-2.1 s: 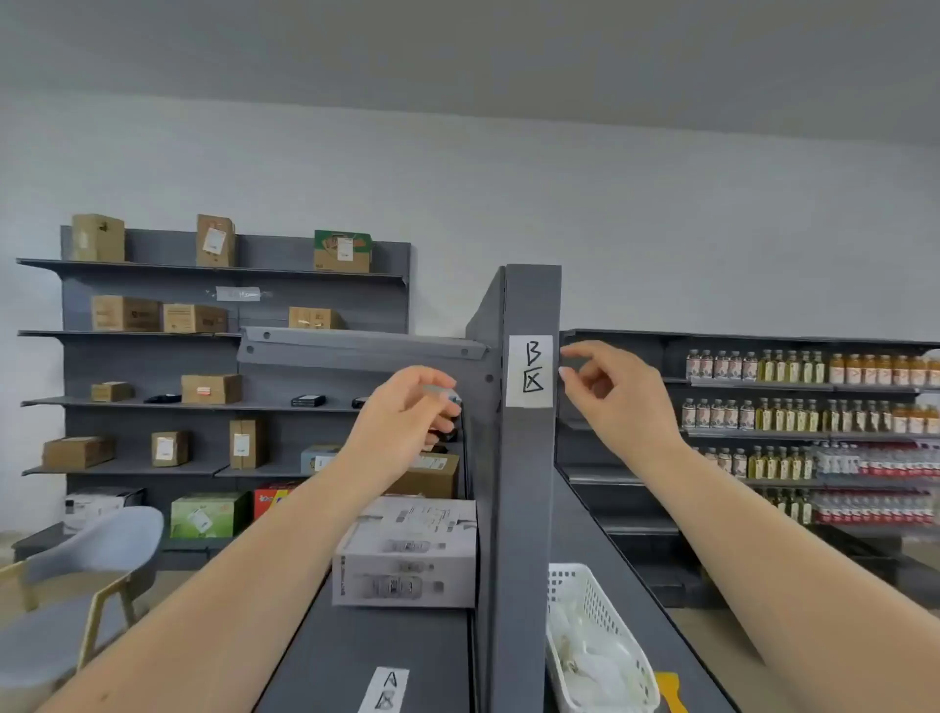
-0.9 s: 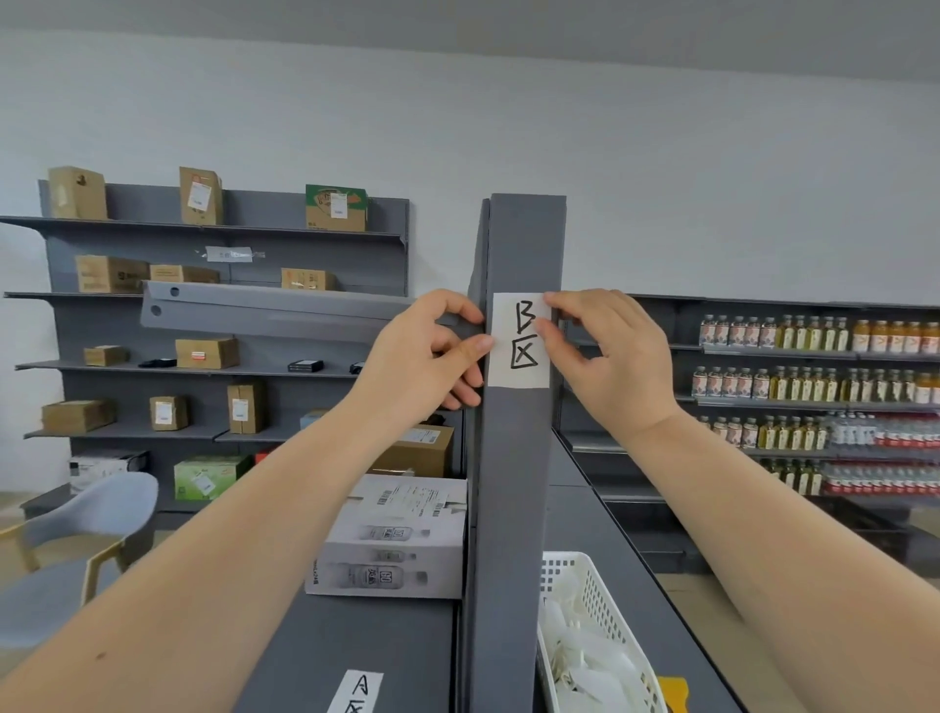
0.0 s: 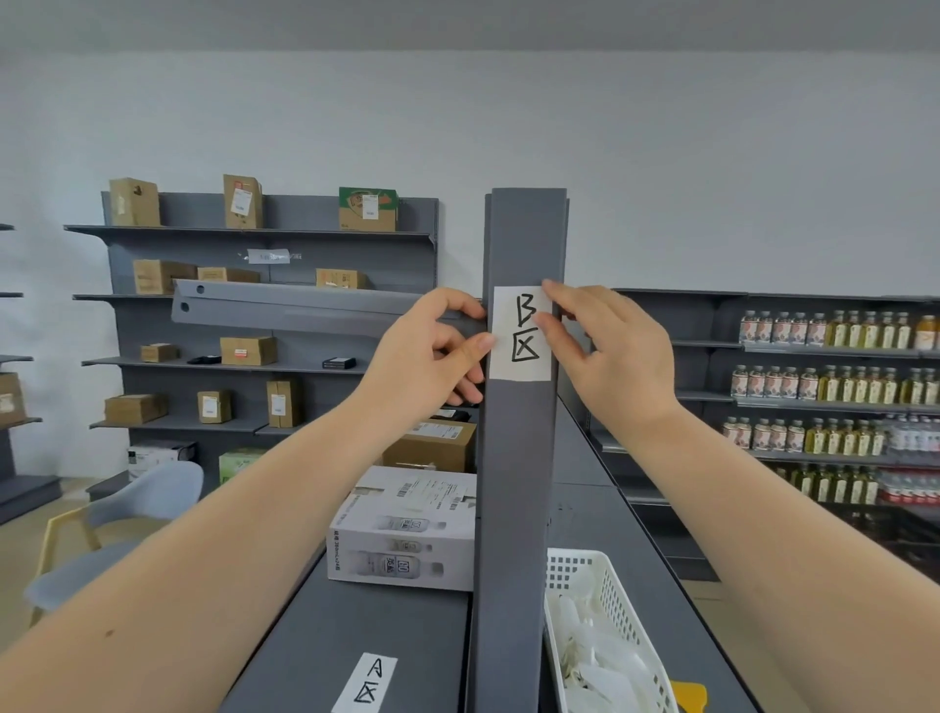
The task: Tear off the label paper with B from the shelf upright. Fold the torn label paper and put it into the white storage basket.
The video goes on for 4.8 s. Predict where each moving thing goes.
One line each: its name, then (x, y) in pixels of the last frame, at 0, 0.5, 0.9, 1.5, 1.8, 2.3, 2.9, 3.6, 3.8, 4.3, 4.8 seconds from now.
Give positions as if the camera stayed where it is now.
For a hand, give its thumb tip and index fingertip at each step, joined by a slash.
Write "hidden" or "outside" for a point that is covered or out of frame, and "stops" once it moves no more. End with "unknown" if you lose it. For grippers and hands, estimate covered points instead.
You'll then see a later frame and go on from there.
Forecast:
white label marked B: (521, 334) (522, 333) (521, 334) (521, 334) (521, 335) (520, 343) (536, 368) (597, 508) (616, 541) (680, 577) (698, 627)
left hand: (491, 336)/(483, 314) (492, 336)/(483, 314) (493, 336)/(484, 314) (493, 336)/(484, 314) (492, 334)/(483, 315) (490, 335)/(482, 316) (494, 327)/(528, 365) (603, 500)/(615, 490) (621, 524)/(620, 508) (654, 571)/(656, 541) (697, 617)/(692, 611)
right hand: (547, 310)/(552, 283) (547, 301)/(549, 294) (550, 303)/(548, 302) (544, 307)/(547, 310) (546, 305)/(546, 305) (557, 308)/(553, 316) (579, 329)/(576, 338) (614, 506)/(614, 479) (632, 531)/(632, 528) (713, 588)/(701, 539) (702, 638)/(703, 633)

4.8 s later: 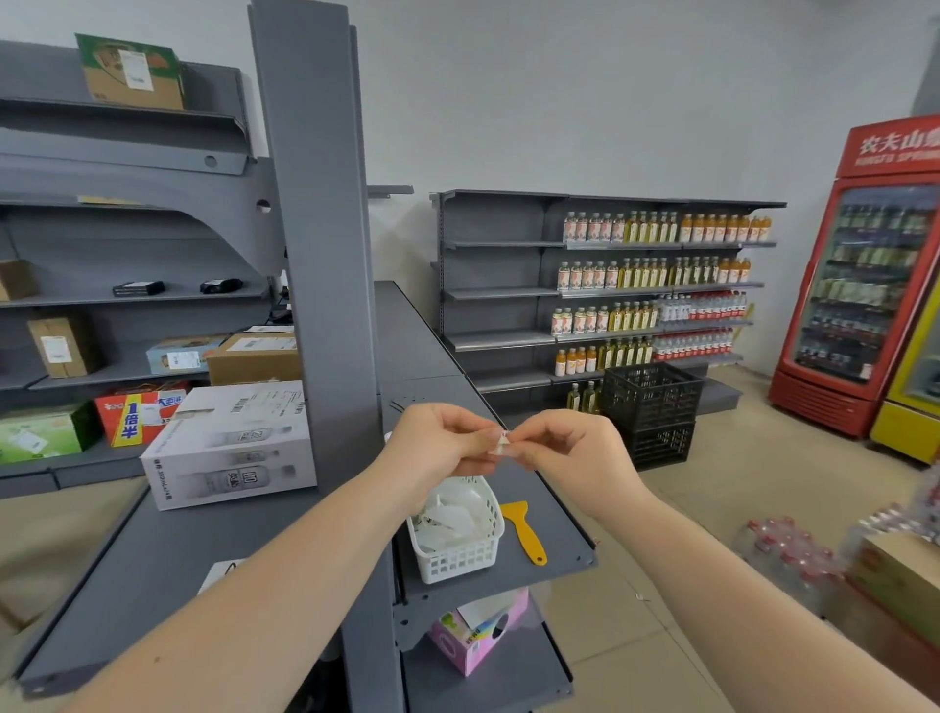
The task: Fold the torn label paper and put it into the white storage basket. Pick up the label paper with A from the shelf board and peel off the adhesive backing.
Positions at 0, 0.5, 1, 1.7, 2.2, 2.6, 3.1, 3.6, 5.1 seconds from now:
white label marked B: (504, 442) (504, 477) (476, 478) (448, 480) hidden hidden hidden hidden hidden
white label marked A: (222, 575) (222, 575) (222, 575) (222, 575) (222, 575) (222, 575) (199, 601) (176, 606) (196, 623)
left hand: (503, 436)/(501, 434) (504, 463)/(511, 467) (484, 482)/(489, 494) (414, 561)/(430, 553) (332, 612)/(352, 601) (244, 640)/(257, 614) (227, 630)/(225, 608) (144, 647)/(176, 610) (245, 557)/(241, 563)
right hand: (506, 449)/(506, 445) (505, 471)/(527, 448) (478, 498)/(472, 492) (454, 478)/(447, 476) (429, 529)/(423, 520) (297, 642)/(295, 631) (253, 592)/(241, 568) (233, 562)/(232, 586) (262, 577)/(252, 587)

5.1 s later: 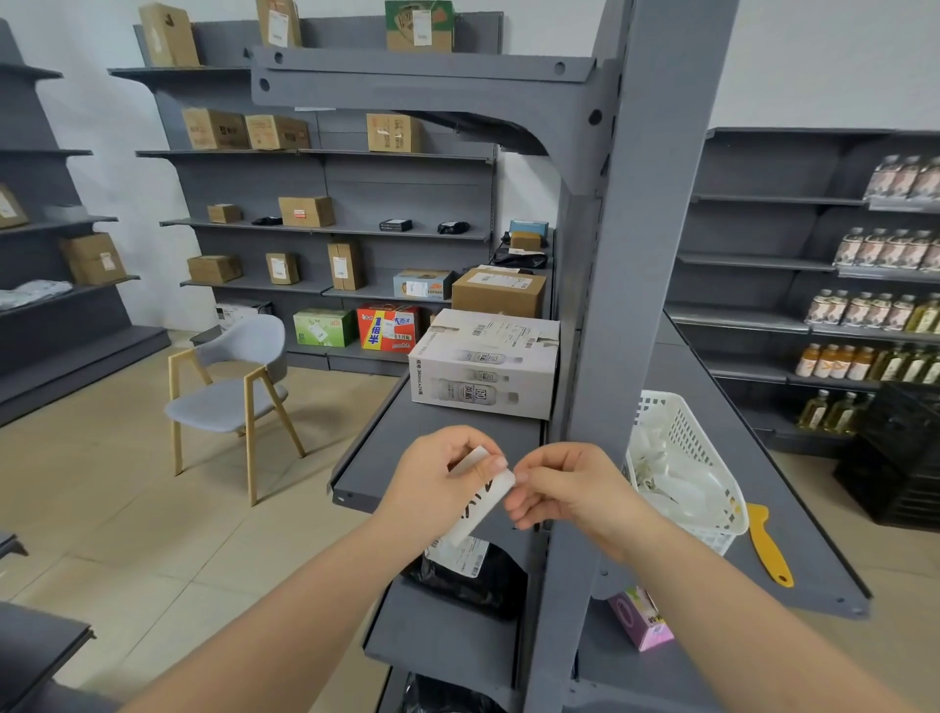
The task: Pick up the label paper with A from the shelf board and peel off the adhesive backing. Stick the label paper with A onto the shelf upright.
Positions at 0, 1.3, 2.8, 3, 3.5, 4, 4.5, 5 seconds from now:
white label marked A: (479, 497) (534, 478) (581, 483) (608, 476) (678, 519) (693, 384) (682, 294) (675, 102)
left hand: (504, 458)/(502, 462) (504, 447)/(511, 456) (534, 451)/(547, 424) (564, 461)/(579, 434) (646, 441)/(650, 434) (669, 368)/(671, 383) (667, 295)/(655, 302) (648, 127)/(648, 172)
right hand: (514, 480)/(509, 485) (570, 489)/(571, 502) (659, 448)/(652, 437) (601, 503)/(610, 469) (666, 506)/(672, 484) (713, 365)/(709, 353) (714, 232)/(711, 246) (719, 18)/(713, 34)

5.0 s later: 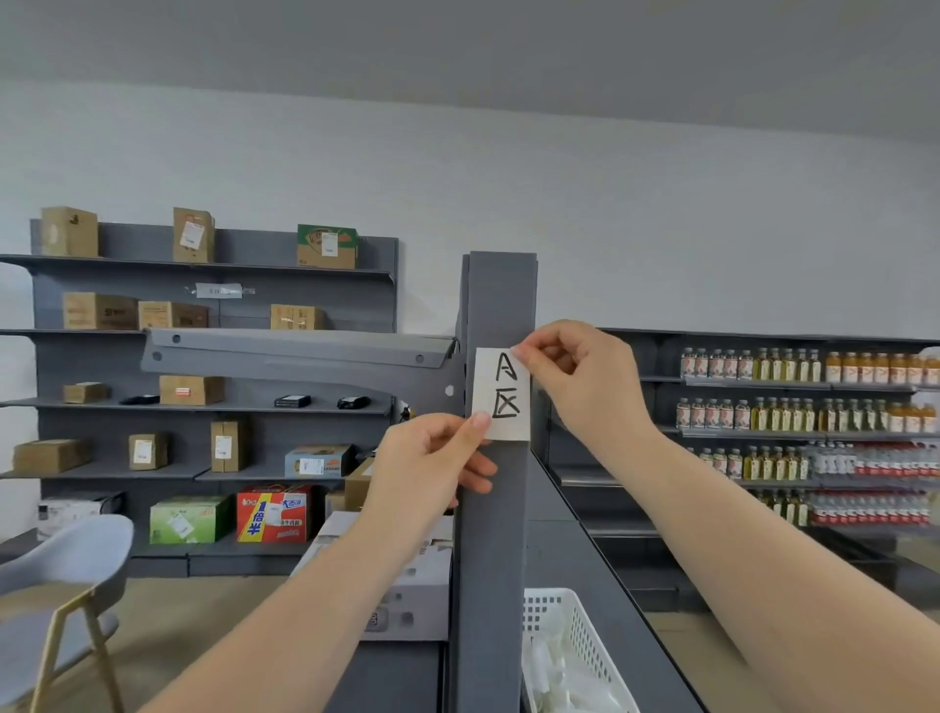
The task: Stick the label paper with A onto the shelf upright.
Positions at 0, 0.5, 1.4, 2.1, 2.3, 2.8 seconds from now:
left hand: (485, 412)/(491, 442) (490, 397)/(489, 433) (499, 328)/(464, 319) (502, 425)/(462, 336) (500, 425)/(461, 337) (469, 425)/(462, 339)
right hand: (521, 346)/(519, 356) (516, 344)/(522, 355) (505, 333)/(538, 337) (504, 427)/(533, 421) (503, 421)/(536, 417) (525, 429)/(532, 423)

